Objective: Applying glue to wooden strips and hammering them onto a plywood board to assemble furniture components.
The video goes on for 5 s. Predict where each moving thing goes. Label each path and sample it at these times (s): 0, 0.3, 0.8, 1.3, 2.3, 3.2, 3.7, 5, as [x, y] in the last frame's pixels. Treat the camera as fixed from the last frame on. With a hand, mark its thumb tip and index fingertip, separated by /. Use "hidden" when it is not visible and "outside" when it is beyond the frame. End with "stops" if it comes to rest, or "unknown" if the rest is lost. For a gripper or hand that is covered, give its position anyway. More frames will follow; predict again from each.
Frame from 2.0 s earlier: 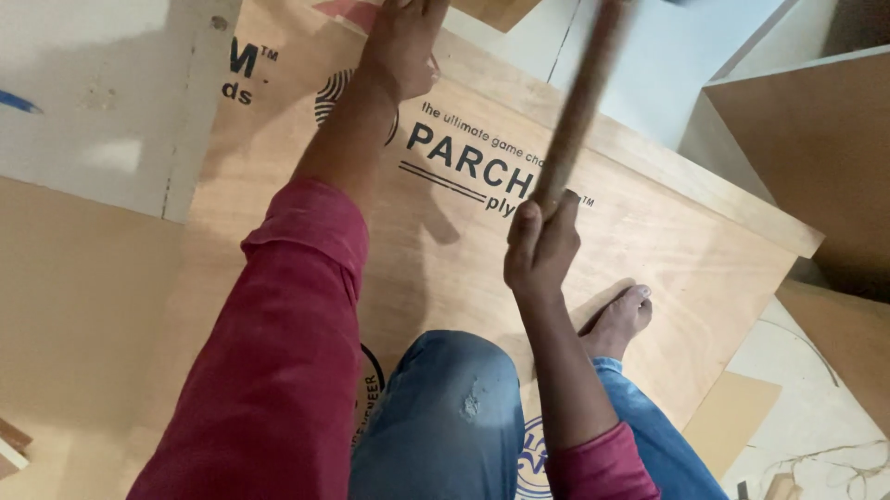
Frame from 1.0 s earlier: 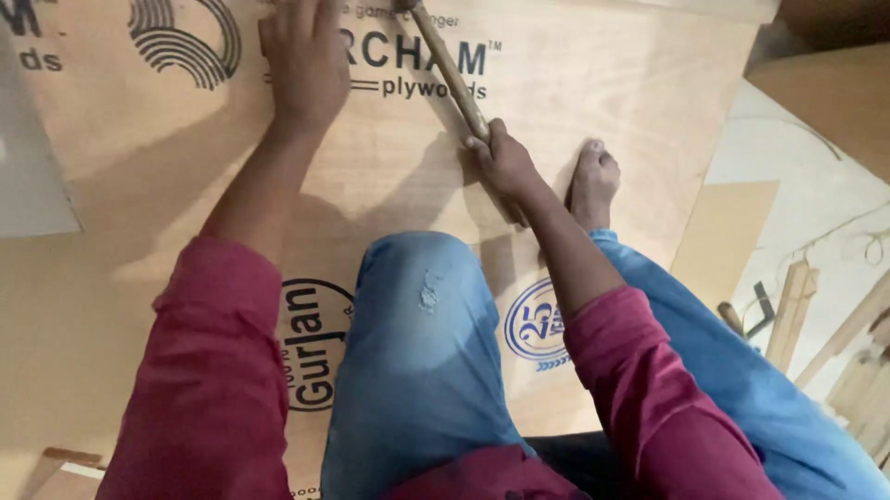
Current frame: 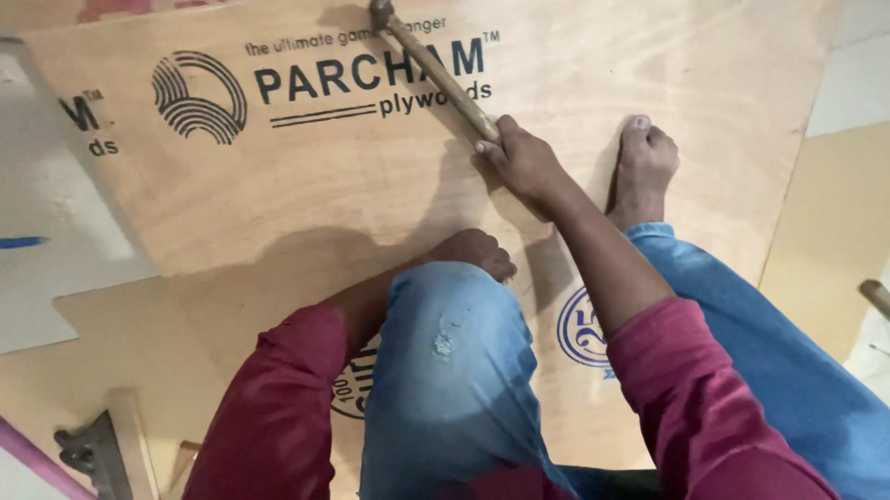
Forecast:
wooden-handled hammer: [456, 97] [459, 91] [454, 90] [457, 90] [493, 114] [511, 81] [515, 68] [506, 84]
small steel nail: hidden hidden [346, 5] [363, 50] hidden outside outside outside
left hand: [500, 285]/[503, 272] [481, 249]/[498, 225] [344, 3]/outside [365, 52]/[373, 41] outside outside outside outside
right hand: [475, 143]/[496, 137] [479, 139]/[496, 134] [477, 138]/[491, 137] [479, 140]/[493, 135] [493, 154]/[492, 163] [508, 126]/[511, 143] [509, 113]/[511, 129] [502, 123]/[509, 141]

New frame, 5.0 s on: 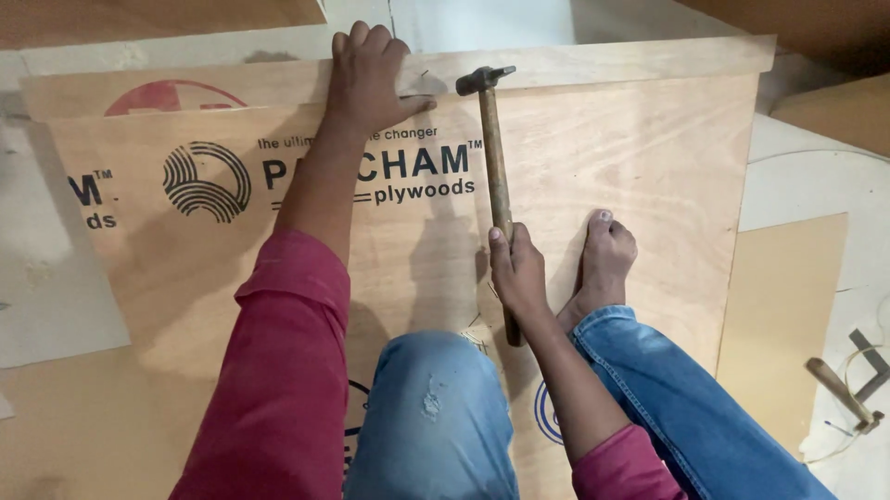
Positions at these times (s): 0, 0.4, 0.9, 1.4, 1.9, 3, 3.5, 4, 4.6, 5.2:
wooden-handled hammer: [498, 194] [499, 183] [483, 174] [491, 157] [549, 156] [506, 163] [480, 160] [515, 171] [526, 195] [529, 210]
left hand: [431, 107]/[401, 54] [438, 112]/[402, 60] [437, 107]/[405, 59] [440, 110]/[407, 59] [438, 109]/[409, 62] [445, 121]/[408, 58] [442, 125]/[404, 64] unknown
right hand: [494, 229]/[501, 241] [494, 225]/[501, 237] [483, 214]/[491, 224] [478, 213]/[492, 222] [487, 223]/[495, 228] [486, 212]/[501, 211] [480, 210]/[501, 212] [514, 206]/[534, 207] [524, 228]/[537, 228] [528, 234]/[534, 237]

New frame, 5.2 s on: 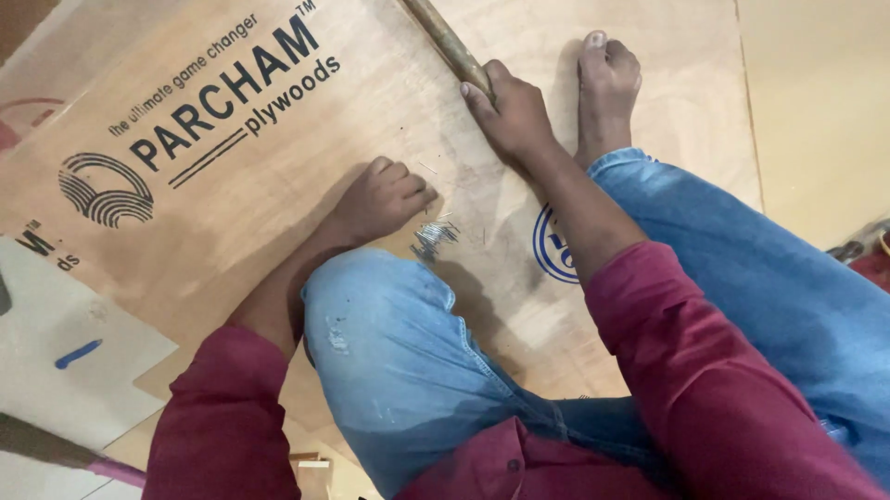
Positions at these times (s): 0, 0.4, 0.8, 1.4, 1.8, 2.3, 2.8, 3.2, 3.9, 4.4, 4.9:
wooden-handled hammer: [456, 56] [466, 56] [468, 55] [438, 33] [422, 50] [438, 16] outside outside outside outside outside
pile of small nails: [435, 235] [446, 227] [449, 206] [437, 189] stops
small steel nail: hidden hidden hidden [374, 120] outside outside outside outside outside outside outside
left hand: [425, 200]/[428, 192] [433, 232]/[439, 224] [436, 200]/[451, 193] [375, 122]/[386, 108] outside outside outside outside outside outside outside
right hand: [465, 88]/[482, 86] [472, 85]/[488, 84] [474, 86]/[491, 86] [456, 85]/[472, 82] [432, 87]/[450, 88] [442, 67]/[449, 80] [412, 35]/[426, 41] [404, 2]/[427, 9] [396, 9]/[421, 22] [433, 27]/[460, 33] outside/[432, 9]

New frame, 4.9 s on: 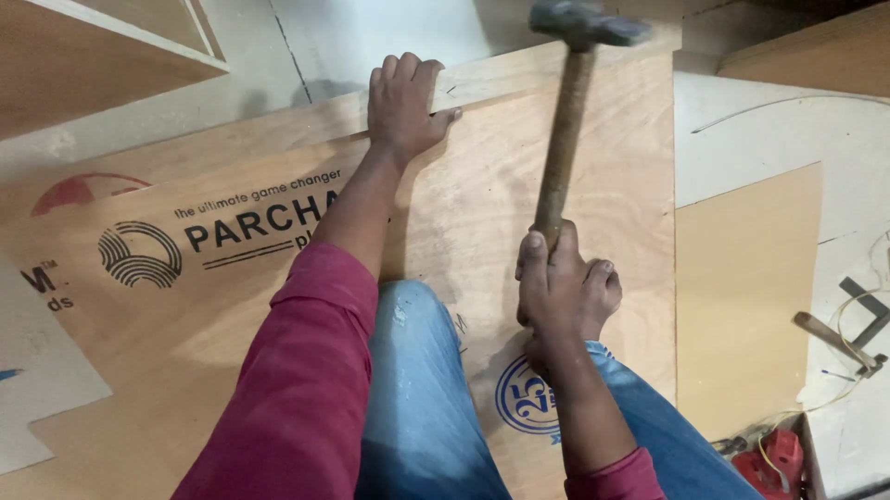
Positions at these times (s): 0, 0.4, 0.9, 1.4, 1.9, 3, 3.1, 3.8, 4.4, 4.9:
wooden-handled hammer: [560, 160] [562, 159] [646, 226] [487, 195] [511, 176] [523, 192] [494, 191] [521, 219] [529, 212] [534, 215]
pile of small nails: [460, 328] [460, 328] [460, 328] [460, 328] [460, 328] [460, 328] [460, 328] [460, 328] [467, 325] [468, 234]
left hand: [458, 117]/[433, 69] [457, 116]/[434, 68] [459, 114]/[437, 68] [459, 118]/[436, 70] [459, 117]/[432, 50] [456, 124]/[425, 45] [457, 127]/[426, 48] [349, 270]/[345, 248] [479, 325]/[475, 282] [452, 224]/[453, 200]
right hand: [534, 230]/[532, 233] [529, 228]/[534, 232] [530, 252]/[531, 240] [485, 231]/[500, 233] [499, 226]/[510, 228] [502, 226]/[520, 220] [499, 229]/[520, 226] [510, 252]/[529, 250] [520, 238]/[537, 234] [525, 240]/[542, 236]

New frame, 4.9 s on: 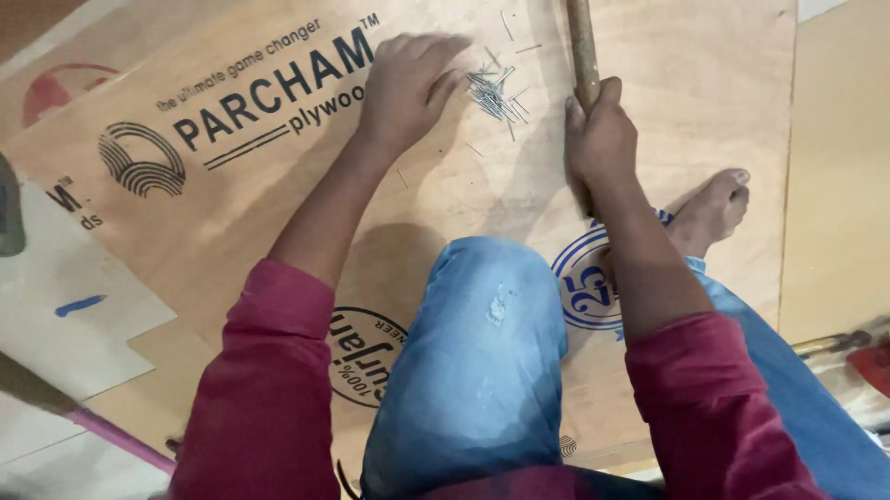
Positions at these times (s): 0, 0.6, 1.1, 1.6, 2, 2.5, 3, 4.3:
wooden-handled hammer: [584, 62] [570, 55] [583, 51] [687, 7] outside outside outside outside
left hand: [464, 82]/[464, 43] [395, 166]/[399, 159] outside outside outside outside outside outside
right hand: [570, 102]/[595, 95] [564, 107]/[587, 100] [575, 112]/[597, 106] [651, 62]/[647, 79] outside outside outside/[716, 1] outside

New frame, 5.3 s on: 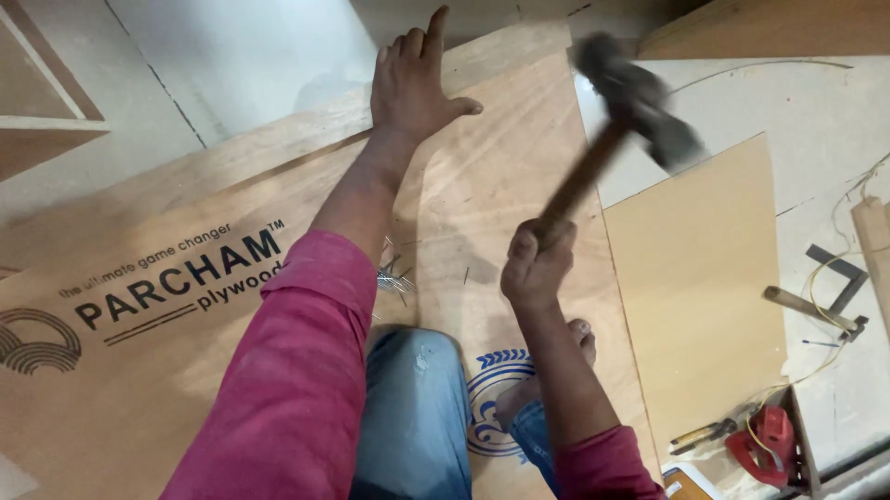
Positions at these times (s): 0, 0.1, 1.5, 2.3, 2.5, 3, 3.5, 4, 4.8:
wooden-handled hammer: [591, 167] [504, 160] [548, 215] [571, 200] [614, 146] [664, 129] [600, 132] [583, 191] [645, 135]
left hand: [478, 113]/[438, 10] [472, 114]/[437, 12] [494, 129]/[499, 118] [548, 24]/[549, 19] [550, 31]/[551, 20] [547, 25]/[553, 20] [540, 27]/[546, 28] [555, 42]/[549, 2] [556, 63]/[539, 21]
right hand: [524, 231]/[536, 226] [500, 213]/[519, 215] [539, 250]/[551, 252] [560, 230]/[555, 231] [603, 182]/[597, 185] [623, 169]/[621, 187] [592, 168]/[600, 186] [575, 211]/[572, 225] [622, 176]/[619, 188]

